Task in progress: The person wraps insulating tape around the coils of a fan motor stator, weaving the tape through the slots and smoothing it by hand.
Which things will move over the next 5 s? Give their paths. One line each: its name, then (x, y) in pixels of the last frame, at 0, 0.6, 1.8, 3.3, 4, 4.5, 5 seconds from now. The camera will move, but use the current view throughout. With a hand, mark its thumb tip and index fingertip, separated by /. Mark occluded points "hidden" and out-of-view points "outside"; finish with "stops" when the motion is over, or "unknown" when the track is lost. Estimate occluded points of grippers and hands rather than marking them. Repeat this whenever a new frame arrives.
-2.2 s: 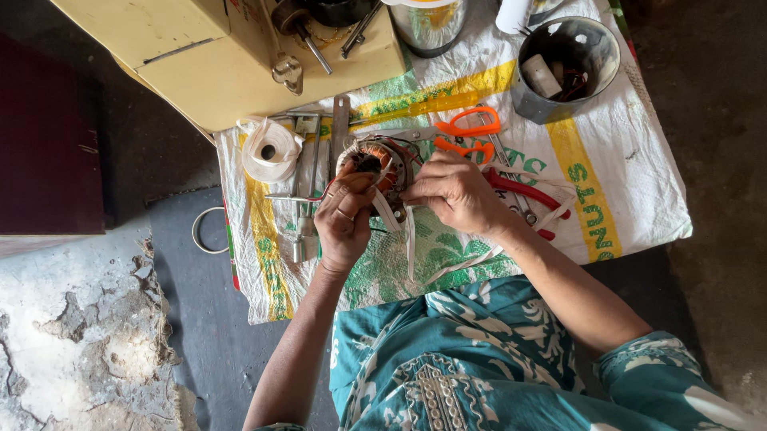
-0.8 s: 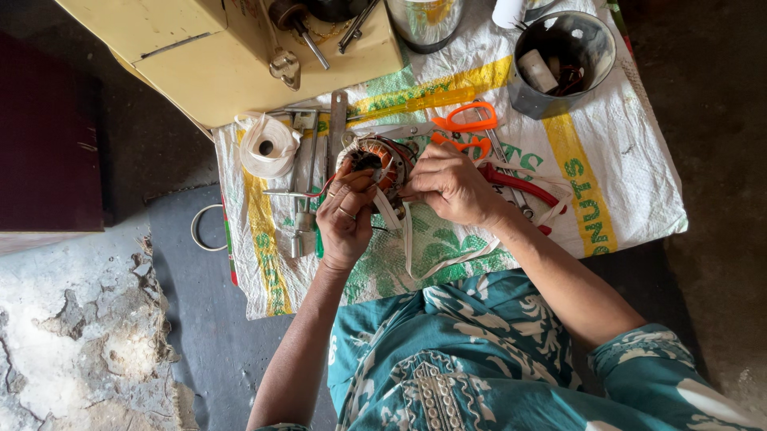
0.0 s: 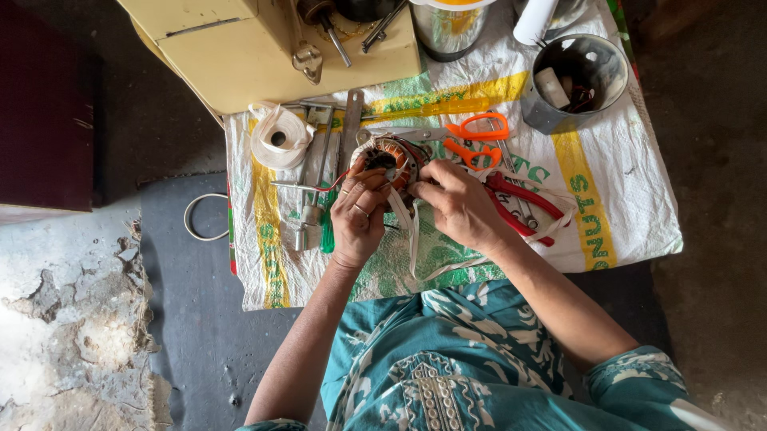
right hand: (435, 197)/(415, 188) (430, 189)/(415, 182) (430, 176)/(407, 173) (391, 168)/(392, 166) (383, 164)/(384, 165) (386, 159)/(391, 163) (426, 169)/(426, 139)

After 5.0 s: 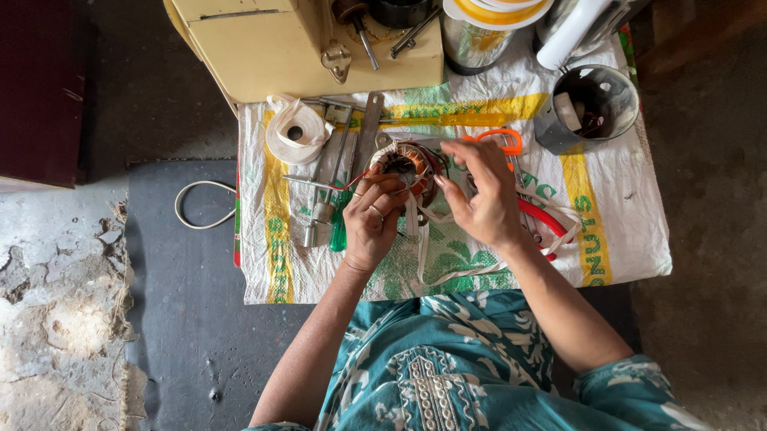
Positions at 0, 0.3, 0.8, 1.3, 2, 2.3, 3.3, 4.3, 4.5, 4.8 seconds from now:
right hand: (443, 177)/(447, 147) (422, 211)/(433, 189) (418, 212)/(422, 202) (431, 205)/(424, 199) (413, 177)/(400, 171) (410, 169)/(405, 171) (398, 174)/(397, 169) (399, 176)/(398, 176) stops

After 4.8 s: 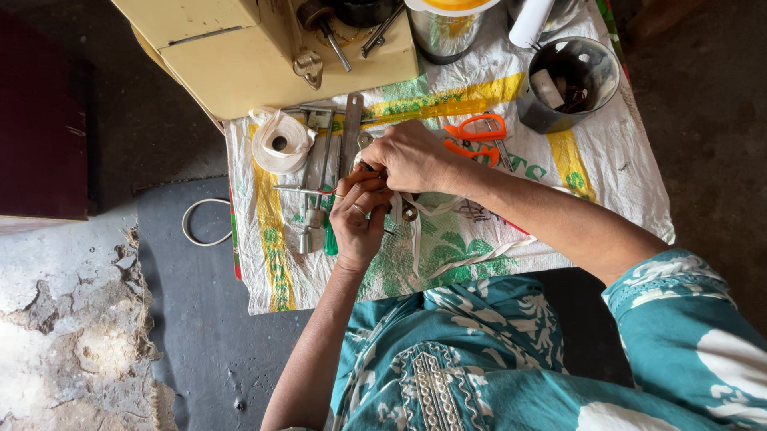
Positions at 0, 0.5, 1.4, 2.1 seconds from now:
strip of white insulating tape: (416, 236) (415, 235) (416, 233) (407, 221)
left hand: (381, 202)/(387, 193) (381, 201)/(387, 193) (375, 193)/(382, 189) (348, 154)/(355, 143)
right hand: (388, 167)/(390, 170) (387, 165)/(388, 169) (478, 236)/(485, 234) (472, 216)/(469, 210)

